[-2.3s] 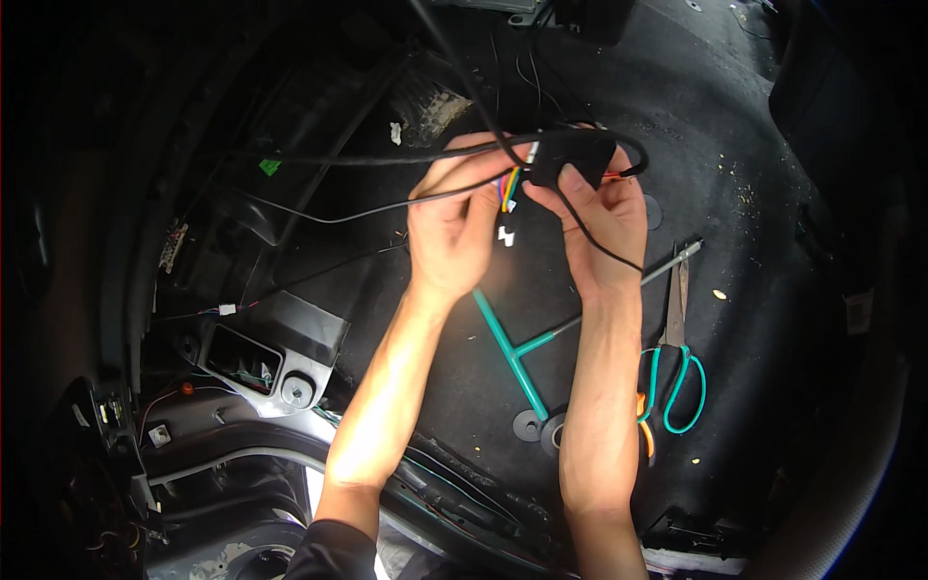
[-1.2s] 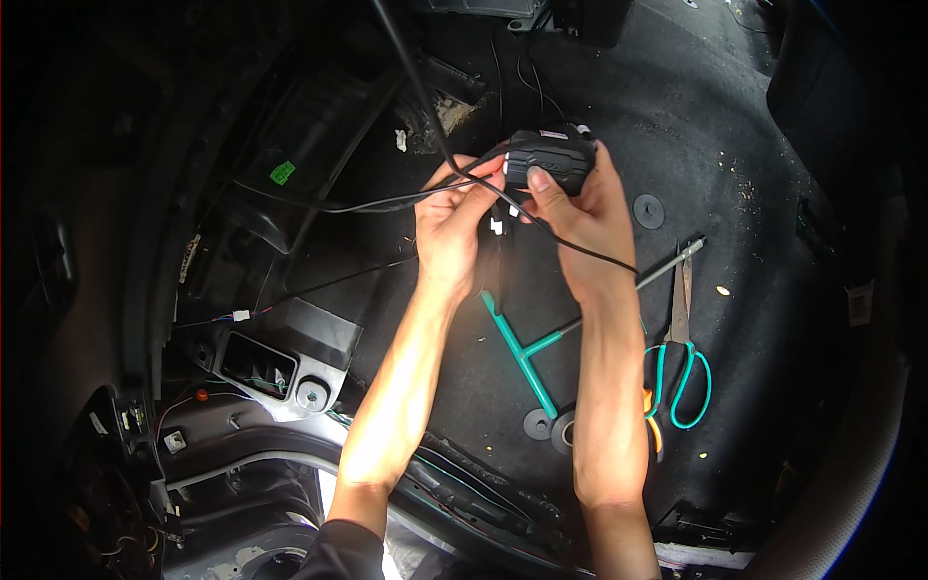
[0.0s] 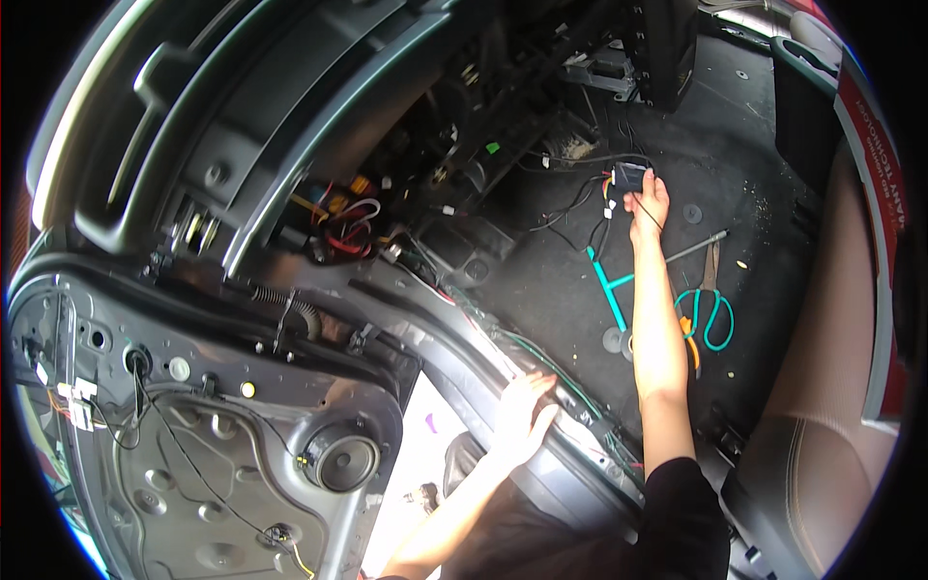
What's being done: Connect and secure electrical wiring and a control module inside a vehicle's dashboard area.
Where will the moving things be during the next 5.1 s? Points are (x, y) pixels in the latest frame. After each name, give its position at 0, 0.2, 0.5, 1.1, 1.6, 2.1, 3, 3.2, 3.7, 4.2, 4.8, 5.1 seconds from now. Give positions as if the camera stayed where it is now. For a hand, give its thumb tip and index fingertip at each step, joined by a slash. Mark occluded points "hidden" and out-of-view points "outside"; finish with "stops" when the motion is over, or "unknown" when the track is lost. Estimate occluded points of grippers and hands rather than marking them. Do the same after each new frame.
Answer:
black control module with wires: (629, 177) (652, 148) (623, 175) (617, 188) stops
teal-handled scissors: (708, 291) (708, 291) (708, 291) (708, 291) (718, 266) (684, 315) (672, 323) (633, 332) (630, 336) (656, 359) hidden hidden
orange-handled cutting pliers: (687, 335) (687, 335) (687, 335) (687, 335) (687, 335) (687, 335) (653, 375) (644, 388) hidden hidden hidden hidden
black tape roll with pink core: hidden hidden hidden hidden (621, 334) (621, 334) (621, 334) (625, 329) (632, 318) (783, 384) hidden hidden
left hand: (559, 408)/(555, 378) (559, 406)/(558, 380) (557, 404)/(560, 382) (567, 390)/(569, 381) (572, 392)/(570, 384) (573, 391)/(572, 383) (565, 390)/(567, 381) (565, 390)/(566, 383) (561, 386)/(565, 376) (565, 390)/(569, 382) (570, 396)/(567, 392) (566, 399)/(565, 394)
right hand: (649, 169)/(639, 175) (663, 154)/(665, 150) (623, 166)/(658, 165) (641, 285)/(644, 270) (693, 273)/(723, 265) (660, 314)/(701, 297) (656, 310)/(672, 314) (615, 354)/(639, 320) (624, 352)/(626, 327) (642, 376)/(658, 339) unknown

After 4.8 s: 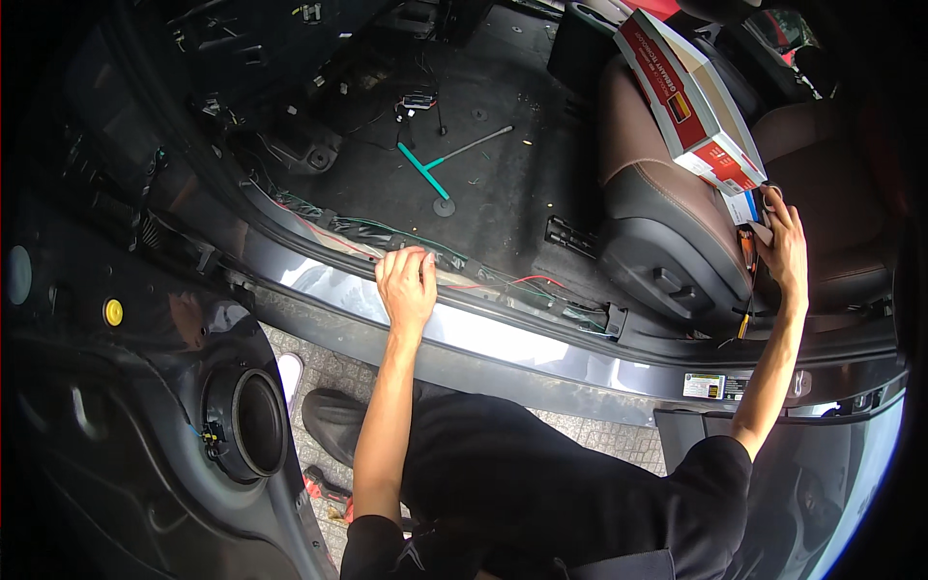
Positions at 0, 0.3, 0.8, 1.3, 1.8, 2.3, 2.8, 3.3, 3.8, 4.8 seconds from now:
teal-handled scissors: (766, 236) (739, 229) (771, 249) (775, 179) (767, 150) (760, 130) (754, 116) (501, 231) (347, 133) (344, 135)
teal T-handle socket wrench: (445, 157) (445, 157) (445, 157) (445, 157) (445, 157) (445, 157) (445, 157) (445, 157) (445, 157) (772, 233)
black tape roll with pink core: (770, 194) (740, 170) (746, 214) (748, 252) stops
right hand: (764, 237)/(765, 217) (735, 223)/(739, 211) (762, 259)/(764, 241) (766, 168)/(771, 152) (700, 108)/(699, 104) (717, 124)/(720, 121) (745, 95)/(752, 100) (483, 220)/(478, 202) (323, 96)/(325, 85) (808, 281)/(802, 254)

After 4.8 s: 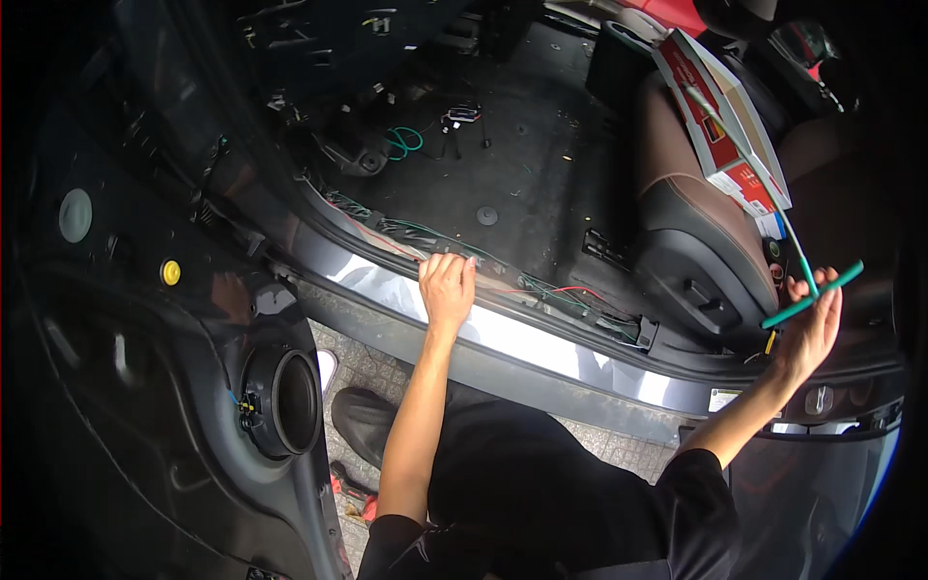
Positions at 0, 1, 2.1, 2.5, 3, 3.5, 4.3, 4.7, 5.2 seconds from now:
teal-handled scissors: (394, 142) (395, 136) (403, 132) (406, 131) (392, 117) hidden hidden hidden hidden
teal T-handle socket wrench: (796, 246) (775, 251) stops
right hand: (830, 293)/(824, 266) (390, 166)/(394, 142) (358, 130)/(364, 121) (418, 159)/(419, 150) (398, 133)/(399, 125) (378, 153)/(368, 137) (386, 143)/(382, 132) (400, 134)/(396, 125) (402, 196)/(400, 191)

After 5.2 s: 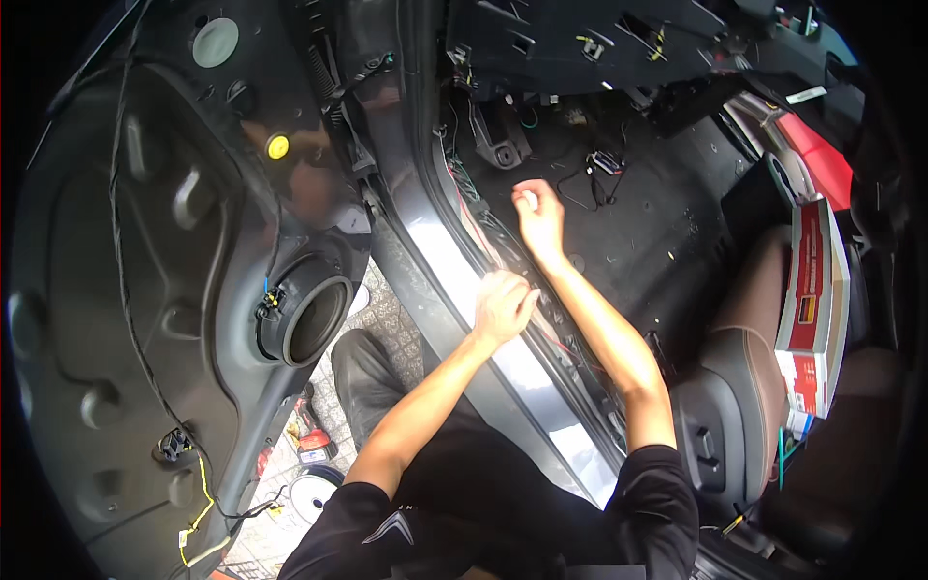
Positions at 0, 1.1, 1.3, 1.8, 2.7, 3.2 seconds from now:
left hand: (537, 304)/(528, 302) (500, 334)/(500, 328) (507, 330)/(507, 325) (414, 455)/(414, 445) (367, 529)/(360, 515) (370, 517)/(377, 507)
right hand: (515, 201)/(516, 196) (567, 117)/(568, 114) (564, 139)/(568, 123) (583, 257)/(577, 228) (538, 452)/(532, 402) (535, 432)/(520, 384)

